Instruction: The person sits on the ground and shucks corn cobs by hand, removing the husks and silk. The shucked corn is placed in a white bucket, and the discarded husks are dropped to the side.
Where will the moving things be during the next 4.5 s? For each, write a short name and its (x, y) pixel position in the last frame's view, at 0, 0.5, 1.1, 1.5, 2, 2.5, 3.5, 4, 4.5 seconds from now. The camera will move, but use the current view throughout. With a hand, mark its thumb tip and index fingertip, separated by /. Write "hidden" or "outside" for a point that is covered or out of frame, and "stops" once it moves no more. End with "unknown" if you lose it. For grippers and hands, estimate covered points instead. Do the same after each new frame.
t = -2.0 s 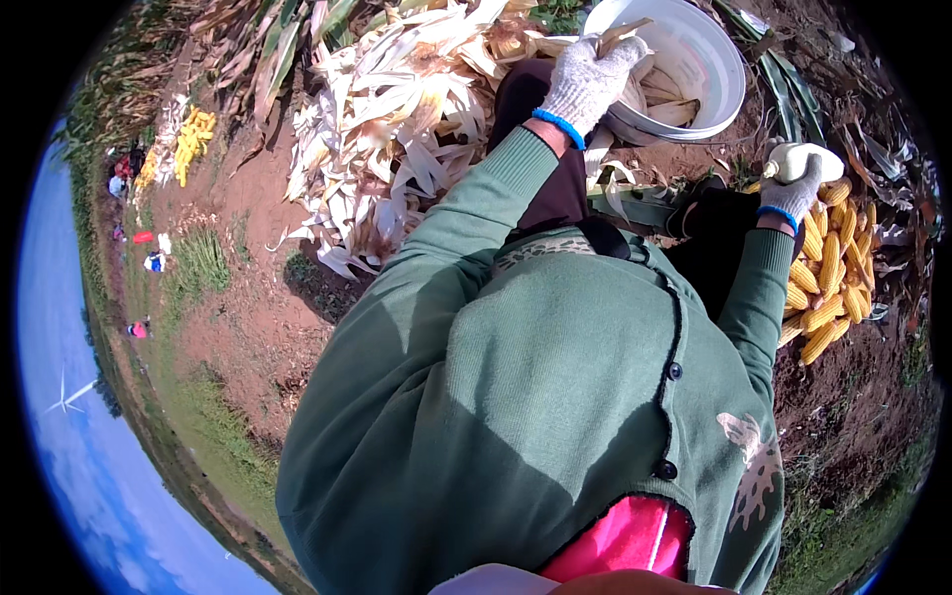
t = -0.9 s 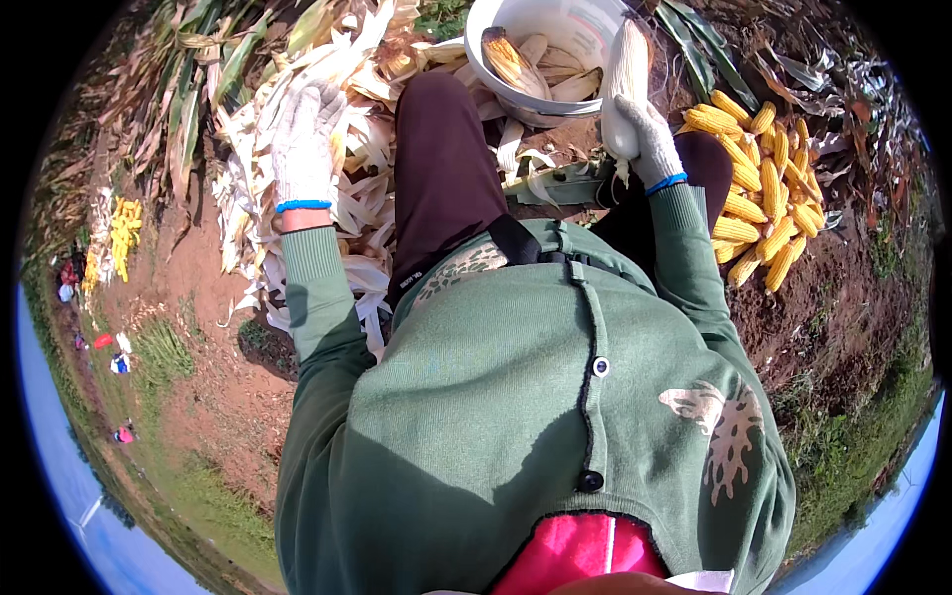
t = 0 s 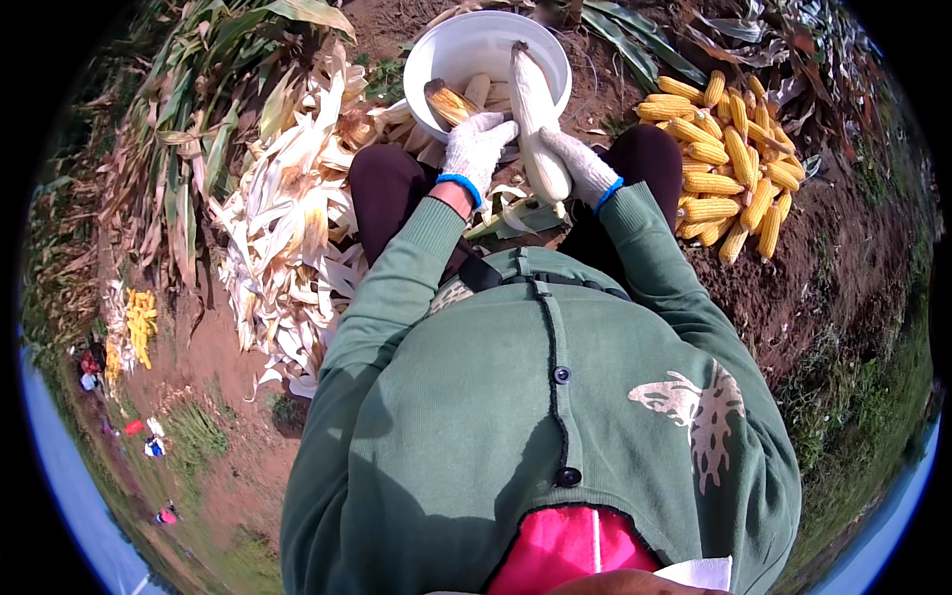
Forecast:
corn cob with pale husk: (537, 122) (539, 123) (548, 123) (546, 128) (531, 131) (530, 133) (520, 136) (525, 136) (514, 133)
left hand: (513, 126)/(512, 118) (531, 125)/(521, 126) (512, 120)/(516, 122) (534, 122)/(524, 121) (531, 124)/(511, 116) (503, 105)/(493, 101) (480, 81)/(475, 83) (476, 85)/(464, 85) (514, 106)/(510, 107)
right hand: (542, 131)/(526, 140) (539, 137)/(522, 140) (560, 123)/(531, 139) (576, 117)/(528, 132) (545, 130)/(523, 144) (540, 135)/(521, 146) (525, 149)/(523, 138) (530, 140)/(526, 142) (529, 141)/(517, 122)

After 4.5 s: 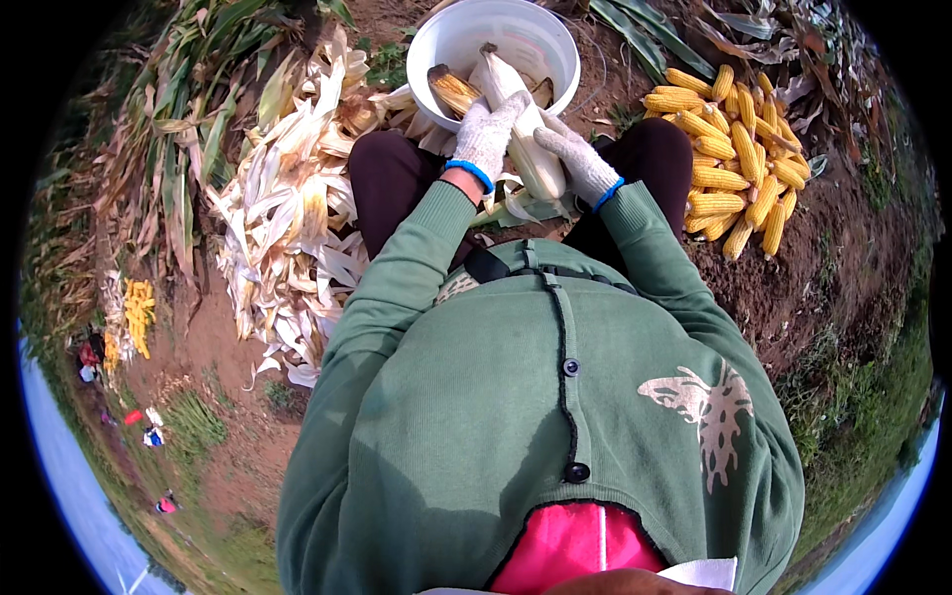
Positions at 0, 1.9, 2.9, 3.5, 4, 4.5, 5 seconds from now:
corn cob with pale husk: (522, 122) (550, 99) (521, 83) (552, 79) (549, 98) (548, 112) (529, 127)
pale husk leaf: hidden (522, 91) (512, 145) (375, 104) hidden hidden hidden
left hand: (523, 94)/(517, 96) (512, 94)/(524, 91) (542, 177)/(534, 175) (412, 109)/(408, 130) (324, 281)/(296, 283) (333, 154)/(323, 151) (491, 66)/(488, 77)
right hand: (538, 131)/(525, 111) (554, 99)/(536, 112) (522, 126)/(551, 87) (547, 109)/(561, 88) (561, 109)/(531, 119) (570, 110)/(532, 121) (535, 148)/(525, 126)

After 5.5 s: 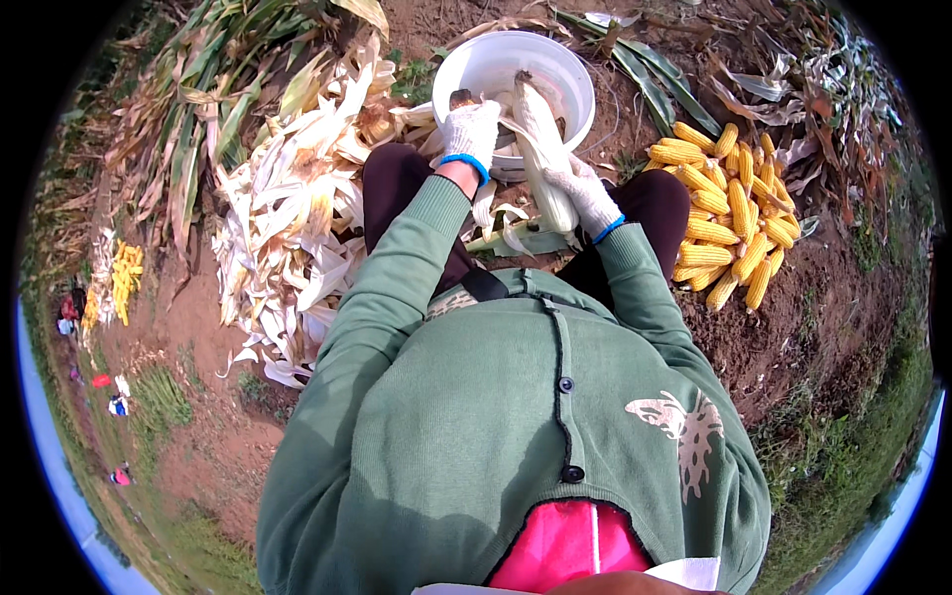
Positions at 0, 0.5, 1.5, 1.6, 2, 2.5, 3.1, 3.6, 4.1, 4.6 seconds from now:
corn cob with pale husk: (544, 153) (574, 150) (584, 148) (588, 148) (573, 135) (561, 104) (630, 116) (578, 124) (584, 122) (586, 133)
pale husk leaf: (509, 123) (535, 137) (554, 197) (558, 199) (558, 199) (541, 188) hidden hidden hidden hidden
left hand: (496, 109)/(494, 110) (511, 105)/(517, 119) (566, 204)/(545, 195) (569, 197)/(552, 210) (556, 172)/(559, 200) (555, 207)/(547, 207) (367, 133)/(361, 132) (333, 324)/(319, 322) (536, 173)/(552, 185) (561, 199)/(545, 195)
right hand: (547, 170)/(541, 155) (596, 139)/(552, 145) (606, 132)/(575, 135) (610, 131)/(576, 133) (576, 128)/(550, 133) (542, 138)/(579, 115) (642, 103)/(624, 106) (603, 121)/(570, 119) (583, 124)/(581, 115) (582, 128)/(565, 130)

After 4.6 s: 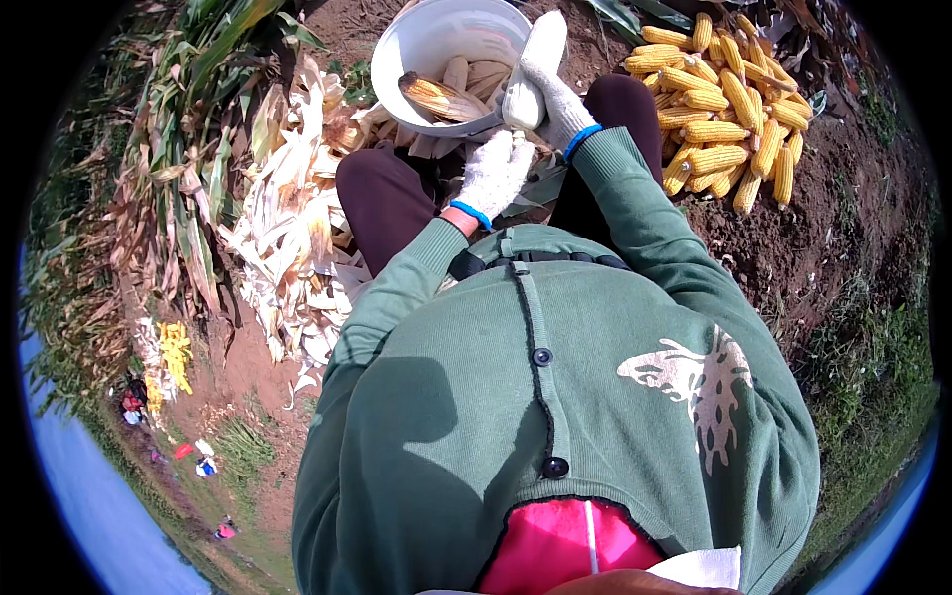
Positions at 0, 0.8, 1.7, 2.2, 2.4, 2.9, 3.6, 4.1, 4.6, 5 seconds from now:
corn cob with pale husk: (534, 70) (526, 79) (520, 81) (516, 77) (500, 80) (465, 97) (465, 96) (466, 90) (493, 68) (474, 97)
tuft of brown corn silk: hidden hidden hidden hidden hidden hidden hidden (403, 68) (427, 96) (419, 86)
left hand: (531, 146)/(515, 147) (537, 140)/(549, 161) (487, 131)/(490, 154) (336, 309)/(315, 297) (319, 279)/(308, 278) (446, 63)/(440, 68) (403, 54)/(425, 61) (387, 78)/(404, 70) (391, 84)/(414, 81) (412, 63)/(430, 58)
right hand: (528, 67)/(516, 74) (524, 68)/(503, 88) (508, 86)/(502, 94) (518, 71)/(505, 88) (495, 95)/(491, 89) (486, 140)/(489, 79) (494, 142)/(499, 97) (488, 140)/(501, 96) (508, 120)/(521, 90) (497, 143)/(506, 103)

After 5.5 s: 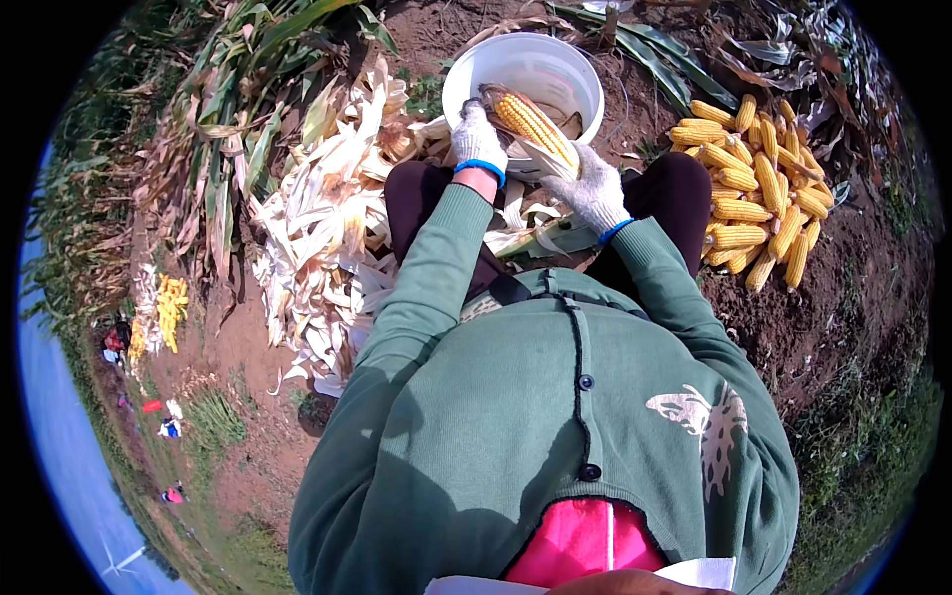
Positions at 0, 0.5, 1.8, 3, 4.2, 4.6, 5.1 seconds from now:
corn cob with pale husk: (534, 131) (533, 135) (534, 148) (597, 130) (591, 134) (600, 133) (636, 106)
tuft of brown corn silk: (479, 103) (475, 106) hidden (534, 138) (517, 138) (536, 163) (513, 199)
left hand: (472, 101)/(488, 99) (471, 108)/(486, 103) (492, 99)/(494, 105) (503, 94)/(536, 93) (547, 135)/(536, 129) (553, 169)/(566, 150) (530, 201)/(543, 184)
right hand: (544, 180)/(563, 148) (541, 183)/(554, 163) (558, 198)/(561, 167) (625, 148)/(573, 147) (593, 134)/(573, 141) (611, 124)/(587, 126) (644, 97)/(629, 99)

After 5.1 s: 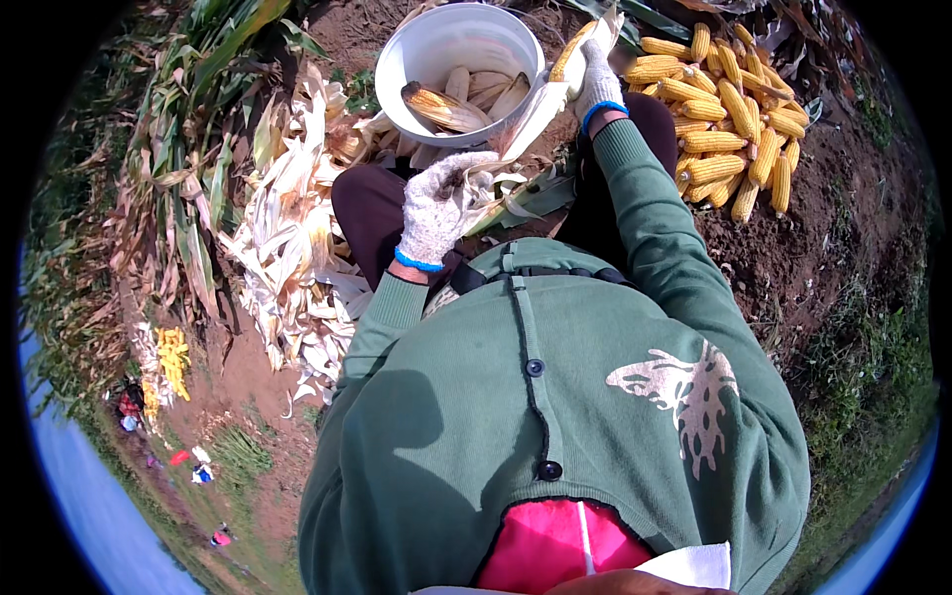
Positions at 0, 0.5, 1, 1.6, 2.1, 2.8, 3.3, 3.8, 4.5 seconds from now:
corn cob with pale husk: (577, 54) (571, 39) (590, 46) (565, 47) (574, 47) (564, 49) (566, 41) (571, 38) (534, 55)
tuft of brown corn silk: (460, 180) (410, 140) (284, 179) hidden hidden hidden hidden hidden hidden
left hand: (477, 178)/(487, 158) (380, 127)/(393, 118) (247, 184)/(257, 172) (305, 329)/(286, 332) (261, 287)/(266, 279) (468, 107)/(454, 103) (467, 94)/(472, 81) (232, 298)/(232, 283) (474, 118)/(465, 108)
right hand: (583, 43)/(568, 48) (583, 41)/(561, 44) (593, 40)/(576, 43) (568, 40)/(537, 49) (595, 40)/(555, 46) (585, 42)/(549, 52) (587, 37)/(548, 45) (592, 34)/(554, 36) (518, 62)/(519, 62)

